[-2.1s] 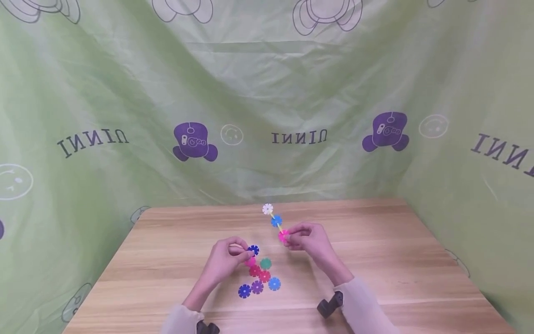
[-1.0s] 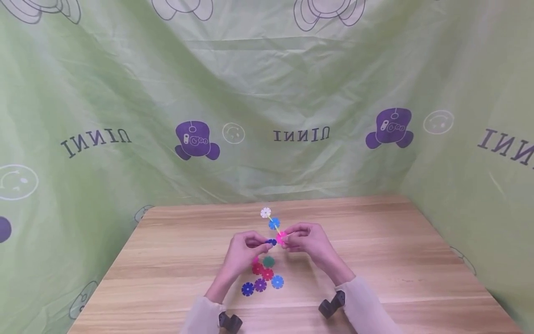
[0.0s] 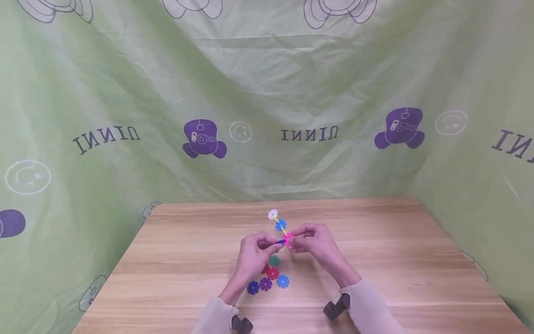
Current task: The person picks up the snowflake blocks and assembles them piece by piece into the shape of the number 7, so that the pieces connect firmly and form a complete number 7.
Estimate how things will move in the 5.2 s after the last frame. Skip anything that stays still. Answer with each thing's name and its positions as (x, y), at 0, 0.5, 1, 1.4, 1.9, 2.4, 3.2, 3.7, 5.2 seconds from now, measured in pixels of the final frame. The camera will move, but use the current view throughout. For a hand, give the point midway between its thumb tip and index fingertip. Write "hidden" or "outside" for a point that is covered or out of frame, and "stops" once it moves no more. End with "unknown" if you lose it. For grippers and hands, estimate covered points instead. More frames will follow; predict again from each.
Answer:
white snowflake block: hidden hidden hidden (264, 247) (263, 248) (263, 248) (267, 245) (270, 243) (276, 242)
left hand: (281, 247) (283, 245) (270, 245) (264, 249) (264, 249) (265, 251) (267, 244) (268, 243) (275, 241)

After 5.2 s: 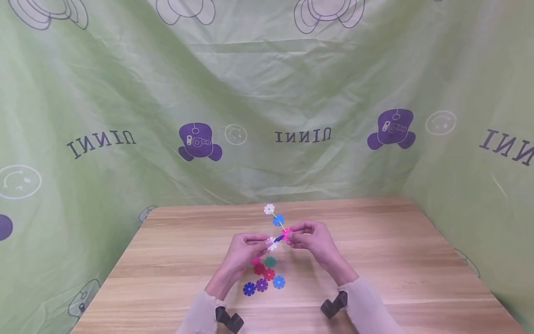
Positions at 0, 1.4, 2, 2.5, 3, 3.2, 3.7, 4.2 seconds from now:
left hand: (270, 242) (260, 248) (254, 257) (258, 259) (257, 261) (257, 262) (256, 264) (256, 258)

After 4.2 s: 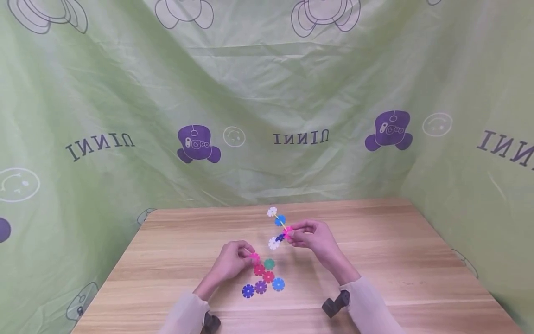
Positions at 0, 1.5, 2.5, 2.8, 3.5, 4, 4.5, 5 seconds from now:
dark blue snowflake block: (280, 238) (279, 239) (280, 242) (281, 240) (281, 231) (287, 227) stops
white snowflake block: (274, 243) (273, 244) (274, 246) (275, 246) (277, 239) (281, 234) stops
pink snowflake block: (255, 258) (266, 250) (268, 250) (269, 251) (273, 244) (275, 241) stops
left hand: (255, 260) (266, 255) (269, 256) (270, 256) (273, 248) (271, 251) (262, 268) (262, 273)
right hand: (291, 233) (290, 234) (289, 237) (291, 236) (279, 243) (284, 239) stops

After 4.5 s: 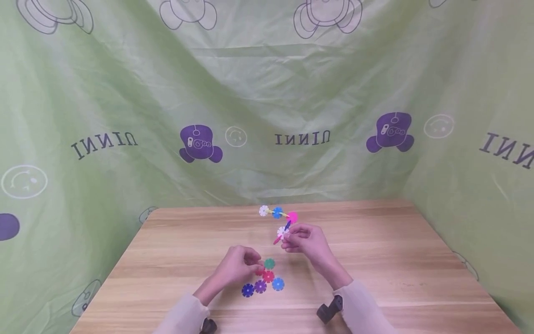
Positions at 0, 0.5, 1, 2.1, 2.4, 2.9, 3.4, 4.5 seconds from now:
red snowflake block: (259, 270) (259, 267) (259, 267) (262, 262) (267, 257) (271, 252) (273, 250) (277, 248)
left hand: (262, 268) (262, 273) (262, 273) (262, 265) (266, 260) (268, 252) (270, 250) (274, 247)

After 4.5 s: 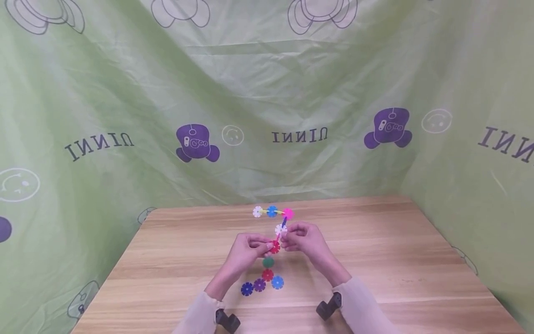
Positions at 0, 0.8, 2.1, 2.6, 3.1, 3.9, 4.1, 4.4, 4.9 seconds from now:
red snowflake block: (275, 247) (273, 245) (275, 242) (276, 241) (275, 241) (275, 241) (275, 240) (277, 239) (278, 236)
dark blue snowflake block: (247, 289) (247, 289) (248, 288) (248, 287) (250, 285) (266, 253) (269, 250) (269, 247) (272, 244)
left hand: (272, 245) (270, 244) (249, 291) (248, 292) (248, 288) (264, 257) (267, 255) (267, 252) (273, 251)
right hand: (285, 235) (276, 247) (279, 244) (281, 242) (279, 244) (279, 244) (280, 243) (281, 241) (283, 240)

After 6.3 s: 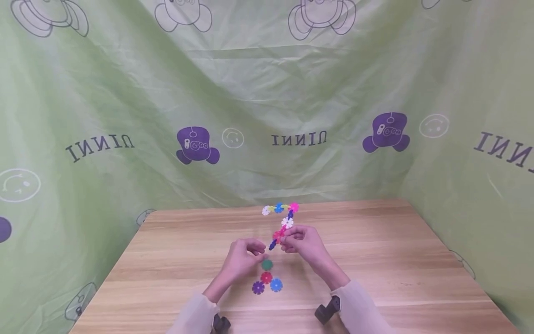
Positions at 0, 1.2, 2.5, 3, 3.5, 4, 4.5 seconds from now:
left hand: (267, 255) (270, 269) (264, 256) (265, 256) stops

